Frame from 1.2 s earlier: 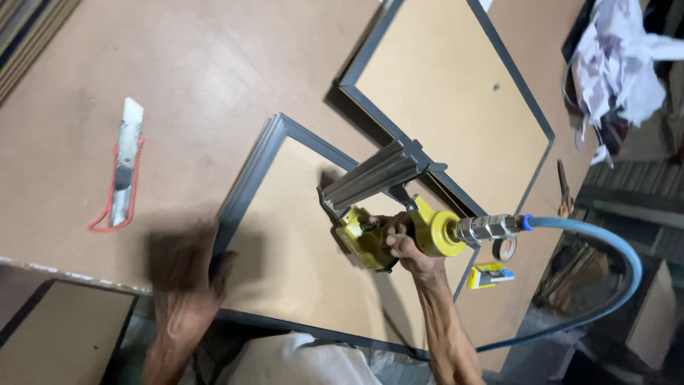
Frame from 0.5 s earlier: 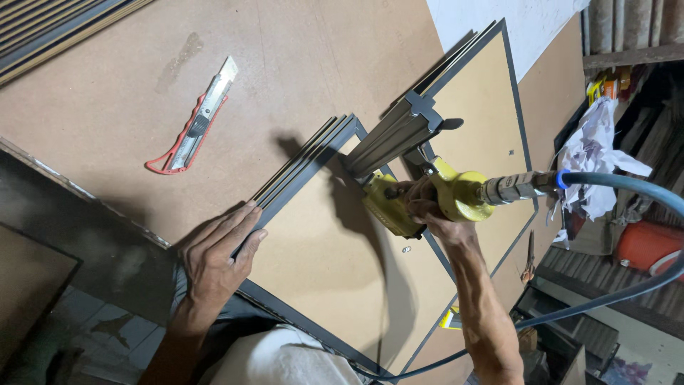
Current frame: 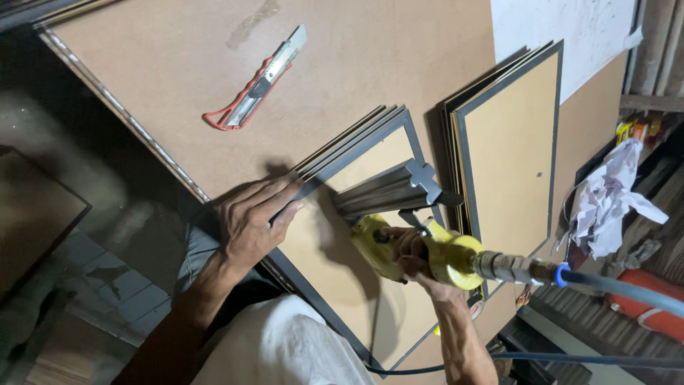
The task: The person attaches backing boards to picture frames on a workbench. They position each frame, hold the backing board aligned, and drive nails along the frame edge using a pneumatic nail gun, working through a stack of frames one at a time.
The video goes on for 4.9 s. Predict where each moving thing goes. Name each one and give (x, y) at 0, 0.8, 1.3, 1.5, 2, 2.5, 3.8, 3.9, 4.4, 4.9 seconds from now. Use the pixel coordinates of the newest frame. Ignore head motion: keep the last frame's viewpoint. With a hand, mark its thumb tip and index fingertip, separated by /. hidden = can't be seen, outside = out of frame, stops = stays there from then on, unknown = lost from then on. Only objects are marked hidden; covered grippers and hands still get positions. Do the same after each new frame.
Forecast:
yellow pneumatic nail gun: (408, 231) (410, 247) (487, 227) (489, 231) (486, 266) (386, 318) (412, 383) (412, 380) (414, 377) (416, 375)
black picture frame with tan backing board: (358, 241) (358, 241) (358, 241) (358, 241) (358, 241) (358, 241) (358, 241) (358, 241) (358, 241) (373, 258)
left hand: (297, 199)/(297, 181) (297, 203)/(297, 177) (288, 274)/(312, 213) (289, 276)/(310, 213) (295, 286)/(317, 218) (295, 291)/(321, 223) (328, 328)/(354, 283) (328, 328)/(353, 281) (328, 329)/(356, 284) (322, 324)/(347, 286)
right hand: (401, 262)/(412, 263) (405, 272)/(415, 277) (482, 244)/(492, 249) (483, 247)/(496, 254) (487, 293)/(492, 287) (398, 349)/(403, 342) outside outside outside outside

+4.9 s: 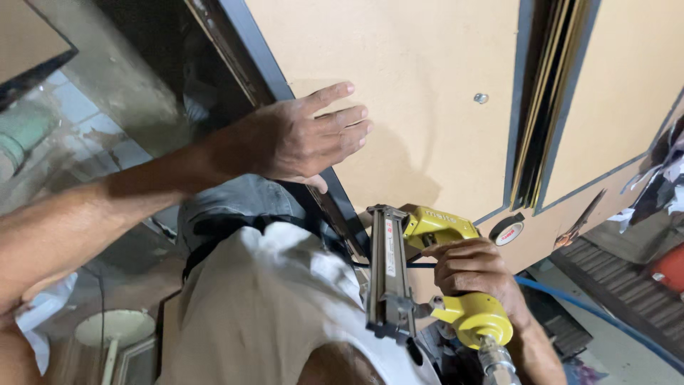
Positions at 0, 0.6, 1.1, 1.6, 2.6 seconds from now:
yellow pneumatic nail gun: (430, 269) (442, 293) (404, 279) (406, 284) (408, 315)
black picture frame with tan backing board: (401, 91) (450, 108) (584, 62) outside (663, 90)
left hand: (312, 190)/(353, 139) (359, 194)/(384, 185) outside outside (341, 264)/(403, 241)
right hand: (442, 316)/(453, 296) (432, 298)/(437, 302) (399, 278)/(402, 283) (404, 284)/(405, 290) (411, 328)/(403, 329)

